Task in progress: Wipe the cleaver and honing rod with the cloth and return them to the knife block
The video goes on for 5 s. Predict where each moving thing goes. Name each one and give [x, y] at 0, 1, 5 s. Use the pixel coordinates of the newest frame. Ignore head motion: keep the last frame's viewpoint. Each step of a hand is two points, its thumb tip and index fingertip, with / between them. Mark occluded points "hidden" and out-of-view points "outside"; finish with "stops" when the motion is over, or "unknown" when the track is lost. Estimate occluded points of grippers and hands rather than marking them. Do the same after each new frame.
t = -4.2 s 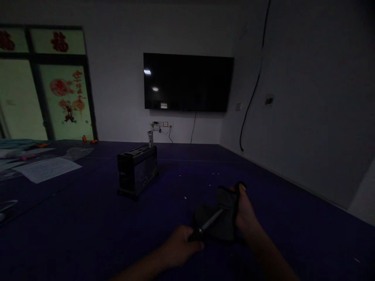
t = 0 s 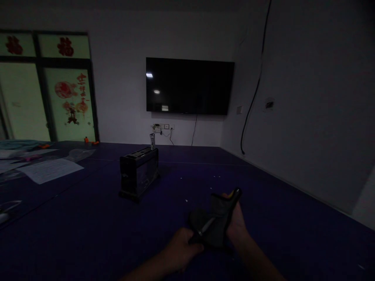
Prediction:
honing rod with black handle: [208, 224] [212, 213] [212, 226]
yellow and grey cloth: [218, 219] [209, 225] hidden
right hand: [229, 192]/[225, 200] [215, 200]/[212, 215] unknown

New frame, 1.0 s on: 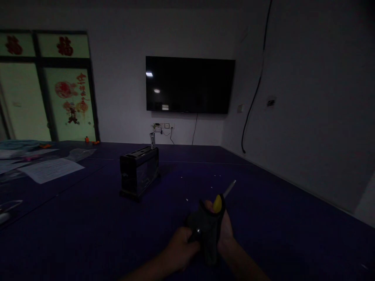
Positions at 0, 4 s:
honing rod with black handle: [212, 212] [213, 226]

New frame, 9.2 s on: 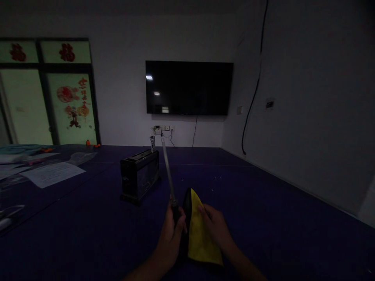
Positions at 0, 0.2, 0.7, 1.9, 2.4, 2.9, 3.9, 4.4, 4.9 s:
honing rod with black handle: [171, 183] [157, 175] [156, 148] hidden [140, 127] [143, 129] [147, 141] stops
left hand: [184, 215]/[184, 209] [176, 202]/[174, 198] [156, 151]/[157, 146] unknown
right hand: [199, 207]/[195, 215] [200, 208]/[197, 217] [199, 210]/[198, 222] [196, 216]/[198, 228] stops

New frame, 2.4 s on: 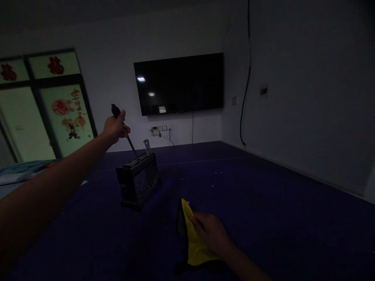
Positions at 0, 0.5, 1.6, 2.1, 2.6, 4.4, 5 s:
honing rod with black handle: [126, 134] [129, 137] [137, 147] [137, 148] [138, 149] [142, 149] [164, 148]
yellow and grey cloth: [195, 240] [194, 238] [198, 235] [198, 238] [198, 239] [176, 256] [169, 262]
black knife block: [138, 180] [138, 180] [138, 180] [138, 180] [138, 180] [142, 180] [163, 182]
left hand: [124, 111]/[126, 120] [127, 111]/[130, 119] [140, 133]/[142, 134] unknown
right hand: [191, 217]/[193, 229] [191, 217]/[193, 229] [192, 218]/[193, 227] [192, 218]/[194, 228] [191, 218]/[194, 228] [174, 251]/[177, 253] [171, 237]/[169, 233]

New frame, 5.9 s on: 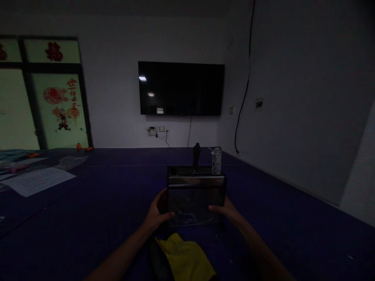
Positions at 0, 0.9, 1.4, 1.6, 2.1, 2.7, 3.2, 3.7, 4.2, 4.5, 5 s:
honing rod with black handle: [196, 155] [224, 149] [238, 148] stops
black knife block: [196, 197] [226, 185] [241, 182] [242, 180] [242, 184] stops
left hand: [174, 213]/[166, 190] [159, 196]/[165, 203] [167, 207]/[174, 217] [165, 205]/[172, 216] [167, 213]/[173, 210] [189, 246]/[198, 229] [184, 238]/[190, 220] [180, 236]/[188, 223] [184, 241]/[193, 228] [185, 240]/[197, 235] [179, 245]/[189, 238]
right hand: [209, 205]/[211, 189] [227, 190]/[254, 184] [233, 187]/[270, 189] [234, 186]/[271, 188] [235, 186]/[275, 186] [198, 197]/[181, 193] [203, 196]/[186, 189] [205, 194]/[188, 187] [204, 194]/[186, 188] [196, 199]/[178, 196] [197, 199]/[178, 195]

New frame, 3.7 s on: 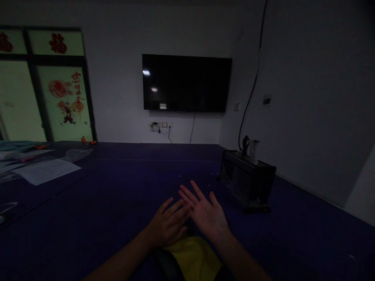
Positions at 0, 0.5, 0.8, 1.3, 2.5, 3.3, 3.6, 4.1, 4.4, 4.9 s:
left hand: [183, 227]/[191, 216] [186, 232]/[196, 220] [188, 231]/[200, 227] [182, 236]/[192, 229] [186, 234]/[198, 227] [182, 238]/[194, 229] [188, 233]/[200, 228] [182, 237]/[194, 231] [181, 239]/[189, 233] [189, 235]/[201, 230]
right hand: [208, 189]/[192, 181] [207, 189]/[190, 182] [200, 193]/[182, 189] [200, 193]/[182, 189] [198, 195]/[180, 191] stops

